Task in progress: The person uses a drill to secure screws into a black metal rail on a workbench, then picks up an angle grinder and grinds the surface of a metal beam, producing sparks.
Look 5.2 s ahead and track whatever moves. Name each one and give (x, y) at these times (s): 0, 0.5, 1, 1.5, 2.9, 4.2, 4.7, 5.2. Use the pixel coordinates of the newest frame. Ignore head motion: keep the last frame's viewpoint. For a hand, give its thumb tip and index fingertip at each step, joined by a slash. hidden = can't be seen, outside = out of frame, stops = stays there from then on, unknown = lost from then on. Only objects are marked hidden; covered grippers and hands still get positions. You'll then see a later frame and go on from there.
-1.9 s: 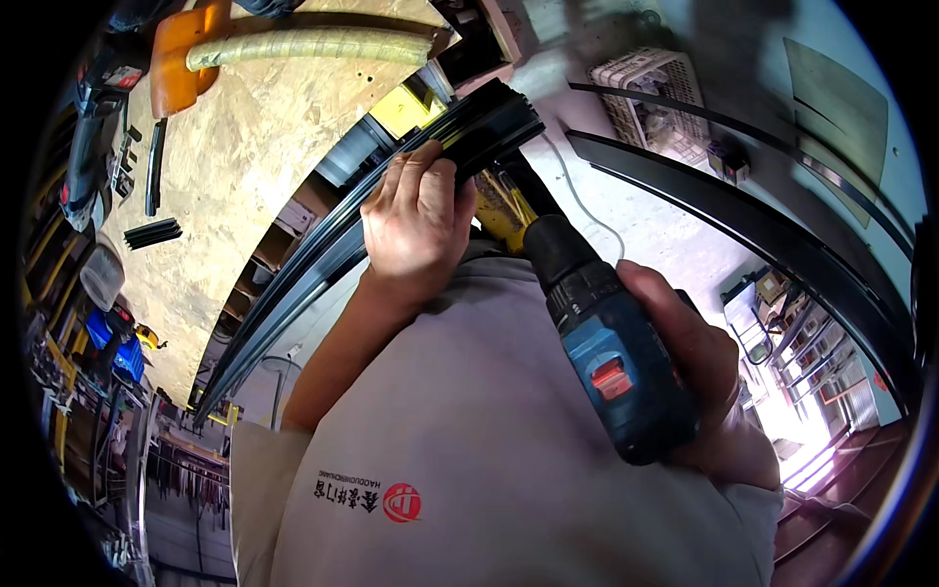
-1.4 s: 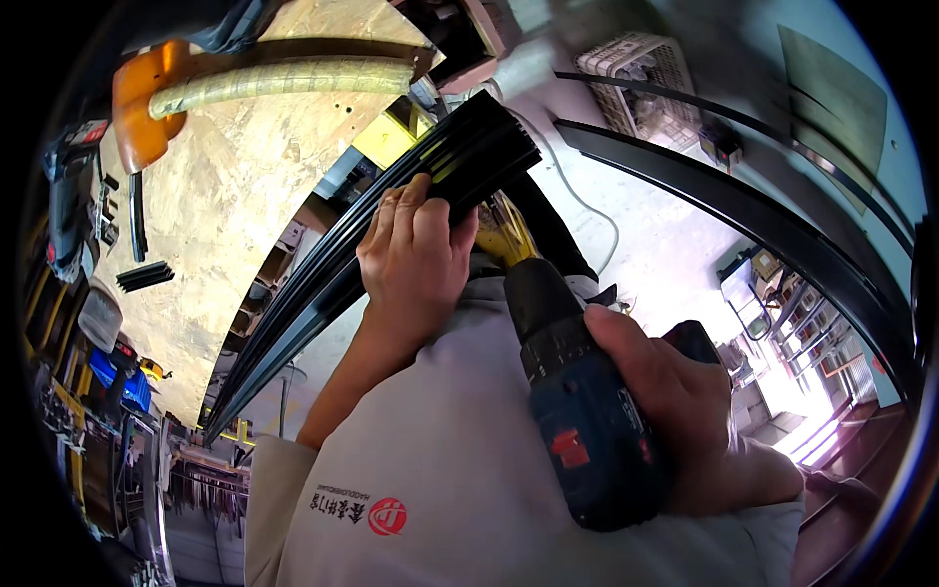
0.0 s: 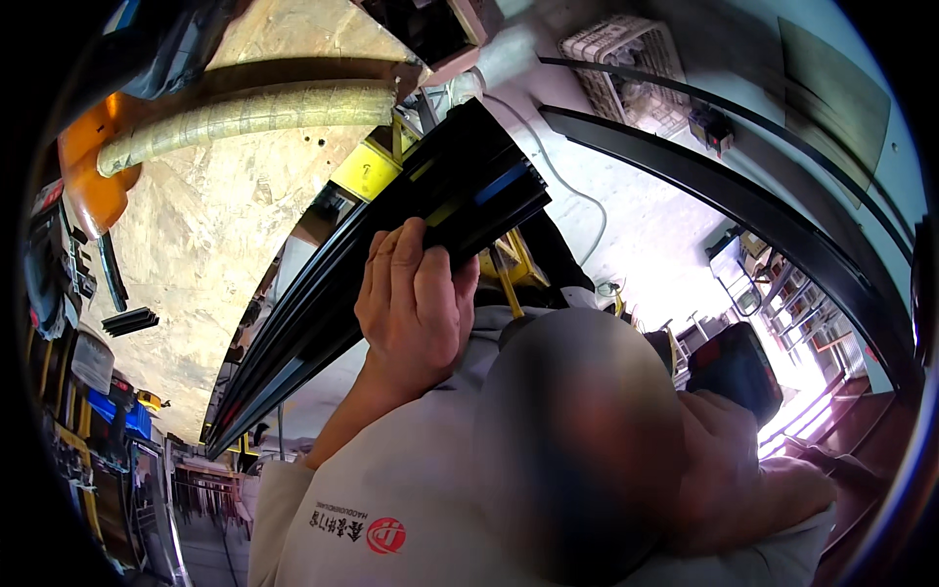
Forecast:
blue cordless drill with yellow bit: (565, 448) (576, 455) (610, 479) (587, 407) (333, 487) (321, 501) (393, 488) (406, 484)
long black metal rail: (337, 286) (334, 285) (318, 249) (279, 278) (251, 288) stops
left hand: (471, 247)/(436, 243) (480, 250)/(445, 244) (477, 214)/(451, 212) (271, 386)/(248, 389) (115, 382)/(113, 383) (244, 433)/(258, 439) (293, 432)/(311, 437) (287, 441)/(298, 440)
right hand: (597, 467)/(573, 391) (585, 496)/(589, 398) (624, 487)/(628, 462) (569, 428)/(594, 391) (323, 480)/(300, 464) (336, 499)/(303, 498) (405, 477)/(371, 487) (416, 473)/(386, 489)

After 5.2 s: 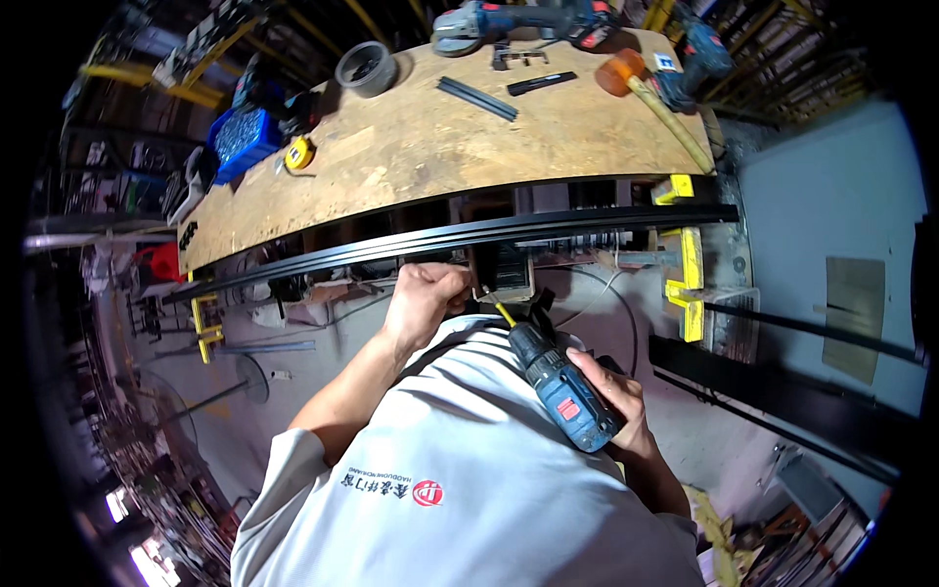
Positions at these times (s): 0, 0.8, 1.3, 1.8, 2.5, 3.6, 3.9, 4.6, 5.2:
blue cordless drill with yellow bit: (565, 390) (513, 378) (475, 371) (509, 355) (488, 346) (463, 307) (461, 301) (419, 303) (402, 278)
long black metal rail: (433, 239) (433, 239) (433, 239) (432, 260) (432, 264) stops
small silver screw: hidden (443, 270) (439, 272) (445, 256) (430, 258) (417, 249) (418, 246) (433, 253) hidden
left hand: (467, 273)/(468, 289) (433, 255)/(452, 260) (429, 257)/(445, 263) (411, 263)/(397, 233) (414, 259)/(408, 244) (427, 264)/(406, 250) (427, 263)/(406, 250) (429, 263)/(407, 253) (407, 253)/(403, 258)
right hand: (571, 396)/(576, 349) (519, 378)/(517, 327) (490, 381)/(484, 333) (504, 371)/(518, 309) (484, 365)/(498, 299) (457, 350)/(469, 263) (457, 341)/(465, 259) (442, 317)/(435, 262) (402, 300)/(423, 250)

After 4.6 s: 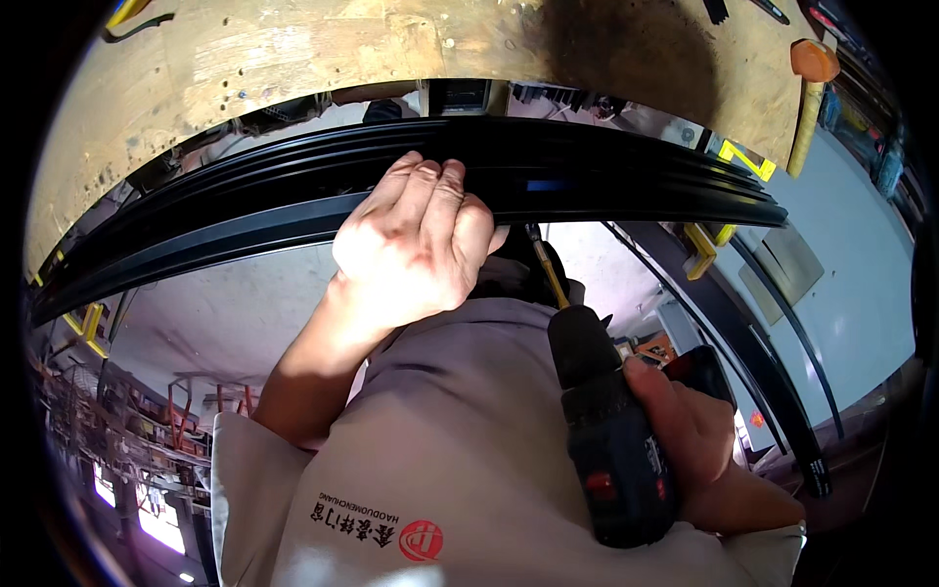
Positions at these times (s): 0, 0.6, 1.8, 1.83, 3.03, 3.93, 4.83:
blue cordless drill with yellow bit: (609, 437) (607, 433) (603, 421) (604, 426) (612, 380) (407, 448) (317, 472)
long black metal rail: (433, 164) (444, 176) (448, 180) (447, 182) (314, 133) (197, 171) (197, 171)
left hand: (497, 219)/(455, 202) (456, 203)/(447, 213) (465, 206)/(453, 207) (463, 207)/(454, 208) (428, 192)/(420, 165) unknown
right hand: (619, 431)/(628, 363) (604, 458)/(622, 354) (611, 453)/(622, 347) (609, 452)/(621, 345) (610, 392)/(621, 354) (387, 463)/(430, 423) (313, 462)/(300, 456)

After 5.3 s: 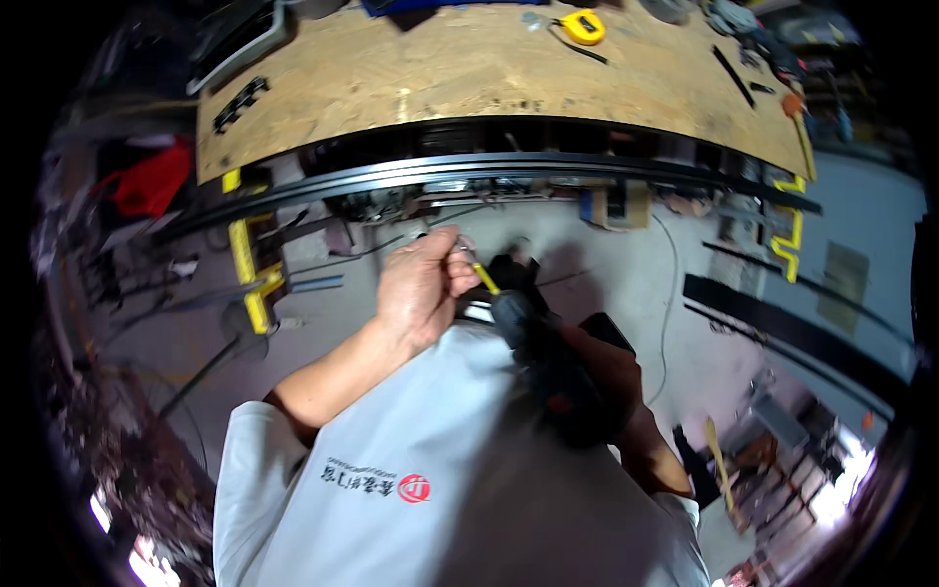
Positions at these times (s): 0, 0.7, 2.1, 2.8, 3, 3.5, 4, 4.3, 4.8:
blue cordless drill with yellow bit: (558, 374) (564, 331) (509, 252) (477, 260) (465, 238) (450, 218) (440, 200) (466, 228) (527, 212)
long black metal rail: (528, 167) (483, 175) (460, 182) (452, 201) (451, 199) (451, 200) (446, 200) (443, 196) (458, 175)
small silver screw: (464, 247) (482, 191) (442, 169) hidden hidden hidden hidden hidden hidden
left hand: (445, 225)/(460, 242) (432, 194)/(423, 171) (438, 199)/(421, 178) (445, 206)/(426, 184) (447, 202)/(426, 184) (445, 199)/(426, 186) (441, 195)/(425, 186) (440, 200)/(429, 188) (436, 199)/(426, 175)
right hand: (544, 387)/(552, 324) (544, 343)/(577, 280) (512, 283)/(521, 200) (504, 279)/(489, 199) (483, 268)/(481, 187) (470, 242)/(469, 177) (453, 227)/(458, 165) (495, 240)/(470, 175) (554, 232)/(502, 142)

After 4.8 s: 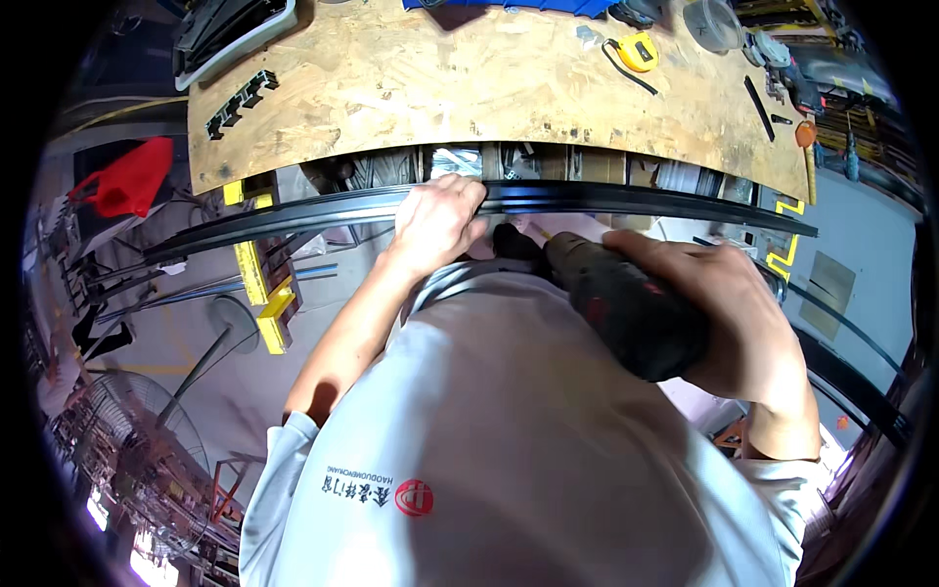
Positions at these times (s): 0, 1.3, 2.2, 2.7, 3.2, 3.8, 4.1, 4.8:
blue cordless drill with yellow bit: (628, 308) (585, 368) (604, 363) (581, 389) (594, 377) (579, 359) (565, 387) (451, 415)
long black metal rail: (499, 197) (490, 199) (452, 189) (452, 189) (452, 189) (452, 189) (452, 189) (427, 188)
small silver screw: hidden hidden hidden hidden hidden (460, 303) (439, 319) hidden
left hand: (482, 227)/(475, 203) (484, 244)/(466, 204) outside outside outside (440, 284)/(458, 291) (418, 303)/(433, 309) (249, 245)/(235, 207)
right hand: (642, 323)/(614, 236) (574, 372)/(591, 331) (596, 375)/(624, 334) (550, 415)/(613, 362) (572, 409)/(617, 354) (571, 370)/(587, 332) (553, 387)/(569, 357) (433, 429)/(457, 376)

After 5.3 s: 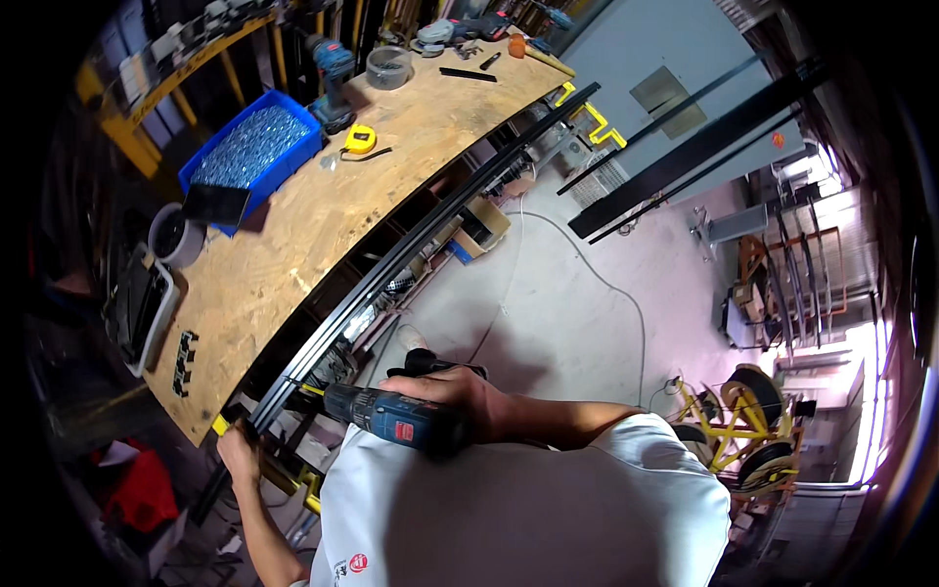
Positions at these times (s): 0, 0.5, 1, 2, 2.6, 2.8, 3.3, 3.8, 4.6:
blue cordless drill with yellow bit: (396, 418) (420, 378) (470, 303) (348, 405) (288, 456) (297, 438) (254, 468) (249, 474) (229, 497)
long black metal rail: (389, 269) (364, 290) (365, 285) (312, 352) (299, 372) (295, 377) (288, 383) (285, 394) (273, 406)
small silver screw: hidden hidden (333, 314) (289, 416) (267, 441) (275, 427) (255, 446) (263, 439) (256, 451)
left hand: (258, 442)/(243, 426) (293, 403)/(277, 384) (332, 334)/(333, 336) (250, 465)/(232, 452) (252, 462)/(237, 448) (252, 462)/(237, 449) (253, 461)/(238, 453) (257, 462)/(238, 454) (241, 457)/(233, 455)
right hand: (416, 439)/(380, 389) (442, 381)/(410, 340) (466, 331)/(446, 299) (362, 415)/(317, 384) (309, 465)/(261, 433) (313, 456)/(282, 414) (264, 469)/(236, 447) (233, 450)/(263, 451) (232, 487)/(219, 477)

